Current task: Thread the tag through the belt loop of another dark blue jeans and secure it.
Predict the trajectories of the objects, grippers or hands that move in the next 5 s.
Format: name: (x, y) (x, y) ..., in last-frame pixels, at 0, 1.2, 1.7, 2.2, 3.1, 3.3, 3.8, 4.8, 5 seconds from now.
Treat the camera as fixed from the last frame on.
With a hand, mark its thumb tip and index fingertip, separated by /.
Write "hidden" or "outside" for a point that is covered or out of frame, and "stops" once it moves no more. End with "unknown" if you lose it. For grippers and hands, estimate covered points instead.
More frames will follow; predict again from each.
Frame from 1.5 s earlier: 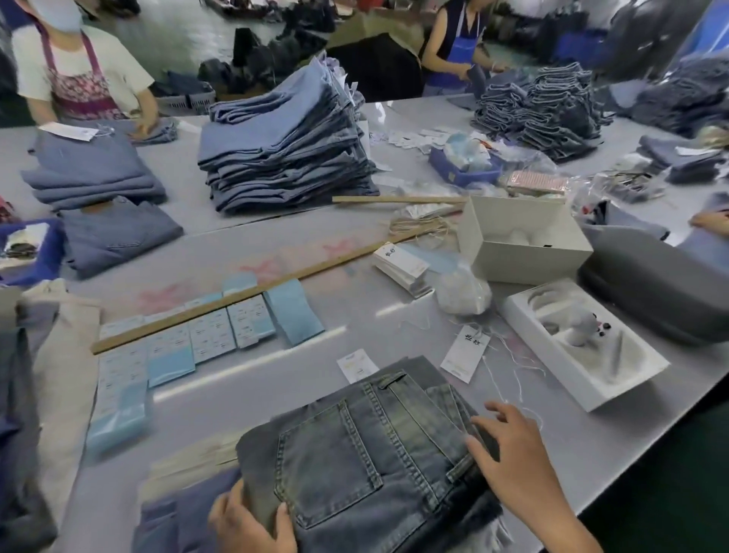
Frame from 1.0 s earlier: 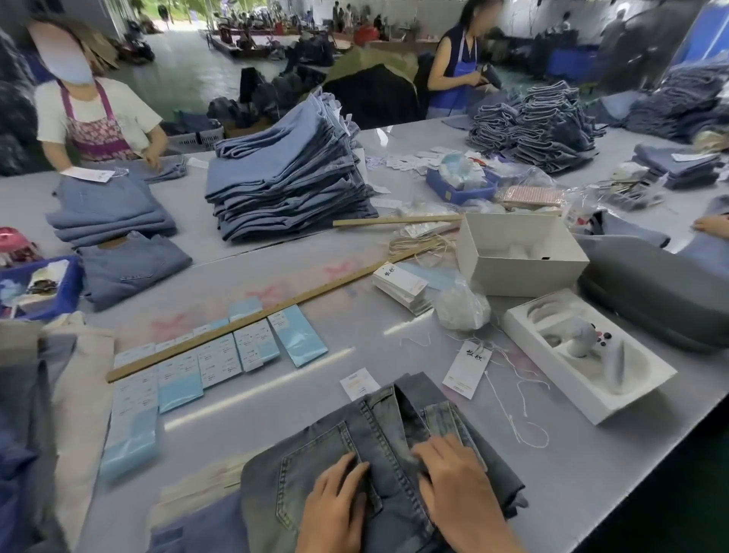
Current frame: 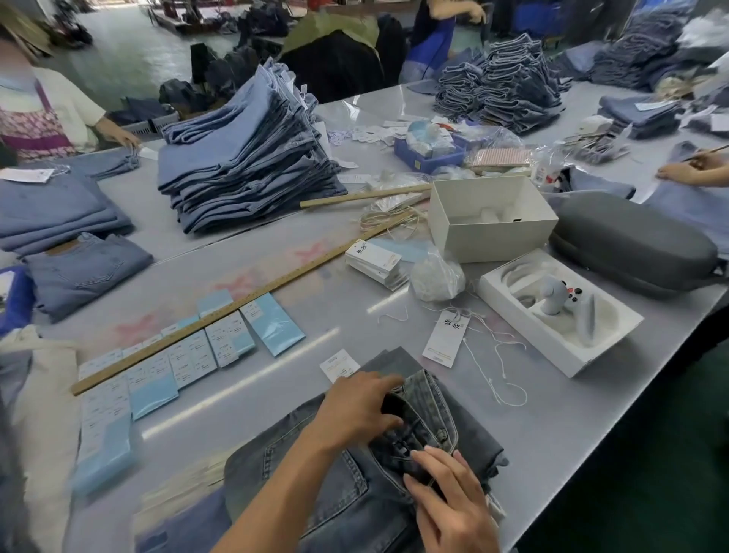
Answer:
faded gray-blue jeans: (355, 462) (351, 472) (358, 477) (359, 478) (353, 467) (355, 475) (350, 476) (347, 482) (351, 484)
left hand: (406, 412)/(403, 382) (437, 463)/(436, 422) (407, 440)/(394, 442) (334, 416)/(332, 411) (393, 420)/(392, 404) (380, 428)/(388, 405) (401, 398)/(397, 388) (381, 409)/(384, 392) (376, 427)/(368, 392)
right hand: (420, 476)/(404, 483) (448, 449)/(461, 439) (439, 432)/(431, 423) (424, 434)/(423, 415) (415, 409)/(415, 401) (410, 404)/(402, 420) (404, 417)/(402, 409) (398, 439)/(401, 414) (428, 417)/(426, 399)

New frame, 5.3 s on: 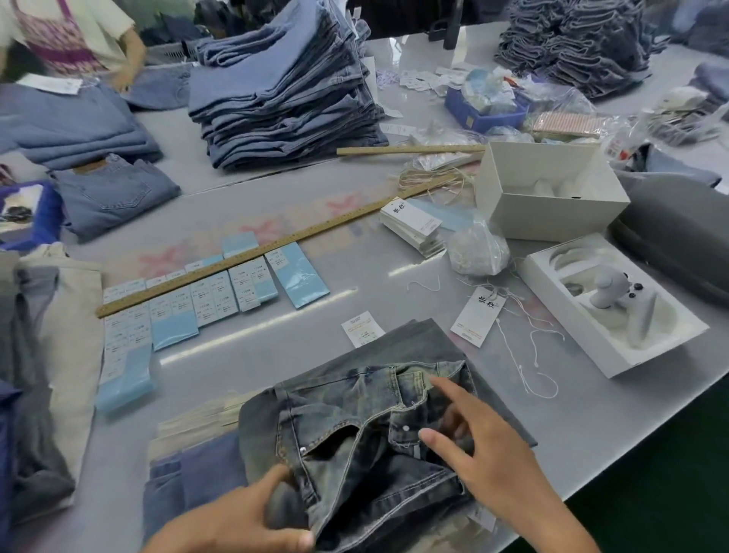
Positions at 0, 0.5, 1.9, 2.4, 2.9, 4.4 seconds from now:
white size sticker: hidden hidden hidden hidden (238, 295) (223, 288)
left hand: (317, 528)/(301, 484) (337, 360)/(335, 349) unknown
right hand: (422, 434)/(423, 377) (436, 395)/(482, 430) unknown

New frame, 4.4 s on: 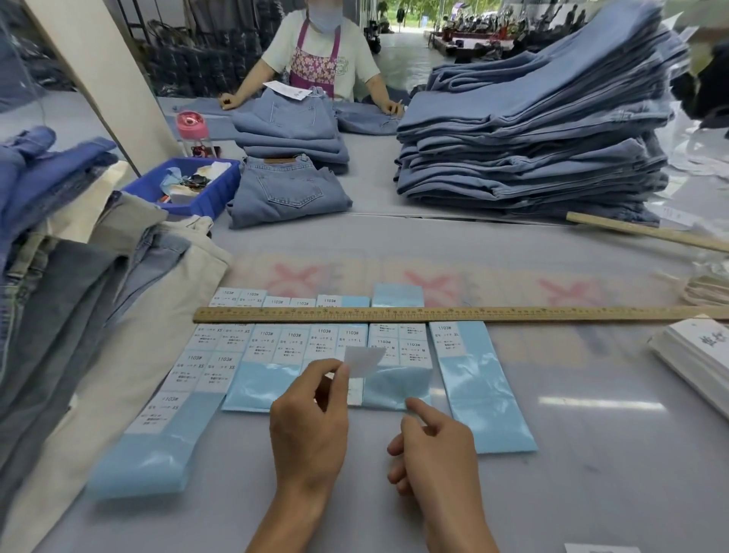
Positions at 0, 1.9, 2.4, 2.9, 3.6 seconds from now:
white size sticker: (363, 360) hidden hidden outside outside

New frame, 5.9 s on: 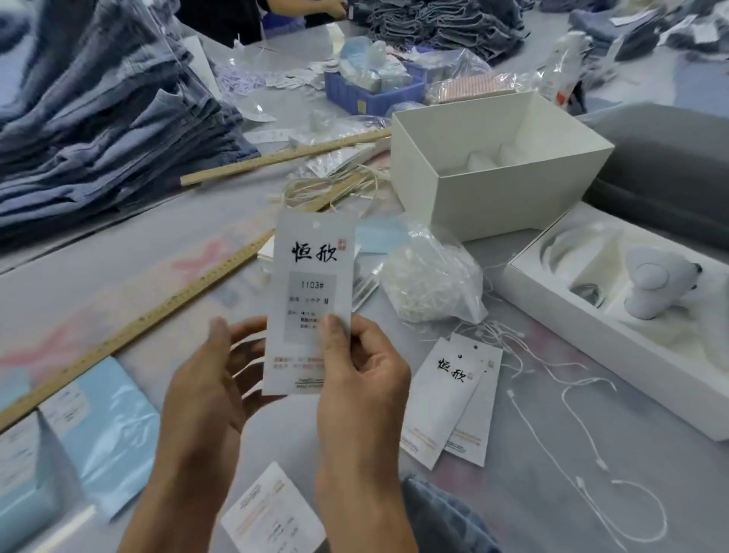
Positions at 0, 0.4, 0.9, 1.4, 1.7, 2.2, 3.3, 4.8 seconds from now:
white size sticker: (310, 309) (203, 402) (251, 427) (231, 424) (220, 427) (245, 440) (238, 431) hidden
white hang tag with sticker: (310, 302) (196, 401) (258, 429) (245, 425) (237, 420) (270, 431) (257, 412) (255, 407)
white tag string: hidden hidden (426, 328) (342, 337) (216, 376) (244, 351) (226, 359) (189, 382)
left hand: (236, 328)/(269, 326) (169, 384)/(188, 384) (231, 400)/(234, 396) (215, 390)/(215, 389) (201, 382)/(195, 377) (225, 394)/(226, 354) (228, 403)/(218, 362) (159, 396)/(149, 383)
right hand: (324, 319)/(305, 329) (224, 391)/(225, 403) (381, 338)/(395, 334) (344, 328)/(339, 334) (222, 379)/(212, 374) (242, 355)/(241, 358) (233, 362)/(230, 368) (248, 343)/(240, 286)

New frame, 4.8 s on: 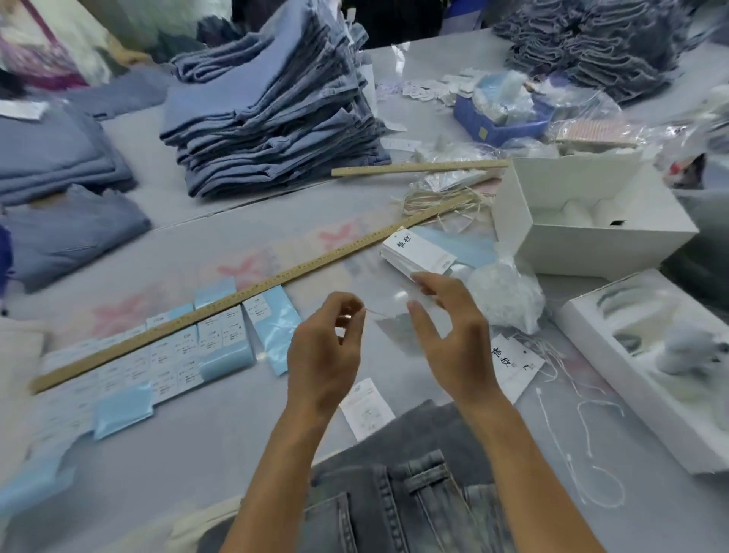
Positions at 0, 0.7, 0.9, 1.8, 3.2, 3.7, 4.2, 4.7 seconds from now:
faded gray-blue jeans: (382, 513) (382, 513) outside outside outside stops
white hang tag with sticker: (404, 333) hidden hidden (555, 530) (555, 530) (498, 488) (478, 510) (464, 511)
white tag string: (376, 312) (434, 476) (453, 493) (426, 476) (402, 452) (412, 445) (448, 465) (449, 463)
left hand: (362, 314)/(359, 307) (429, 484)/(430, 468) (432, 493)/(422, 473) (407, 470)/(422, 463) (378, 444)/(378, 450) (397, 406)/(402, 405) (455, 457)/(470, 457) (444, 477)/(458, 469)
right hand: (411, 302)/(414, 275) (467, 498)/(470, 507) (459, 511)/(459, 513) (437, 487)/(436, 493) (439, 485)/(430, 465) (457, 484)/(446, 469) (459, 473)/(456, 469) (458, 476)/(458, 465)

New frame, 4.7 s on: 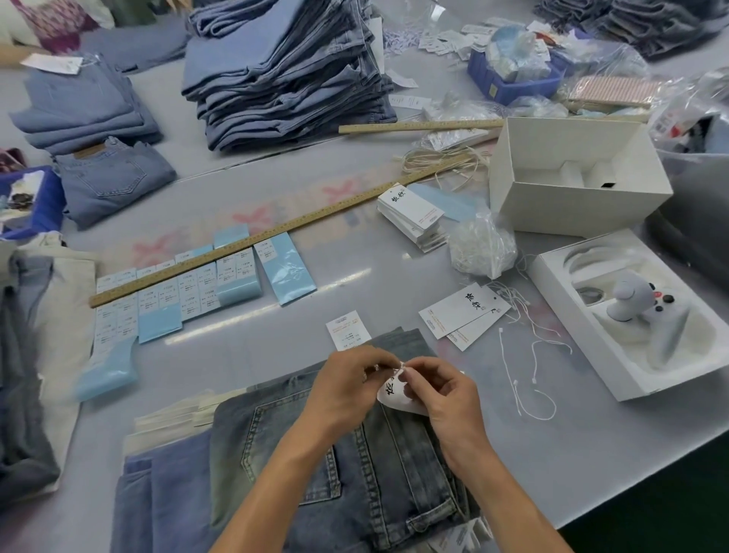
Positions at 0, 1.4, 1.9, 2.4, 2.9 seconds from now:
white size sticker: hidden hidden (385, 427) (294, 465) (299, 437)
white hang tag with sticker: (404, 395) (412, 384) (386, 429) (295, 465) (303, 435)
white tag string: (402, 367) (390, 374) (358, 366) (354, 392) (356, 385)
left hand: (393, 372)/(403, 366) (394, 376)/(387, 360) (348, 380)/(346, 351) (313, 429)/(315, 393) (268, 437)/(266, 419)
right hand: (403, 371)/(403, 364) (394, 375)/(392, 363) (393, 373)/(390, 333) (327, 454)/(339, 412) (320, 452)/(311, 429)

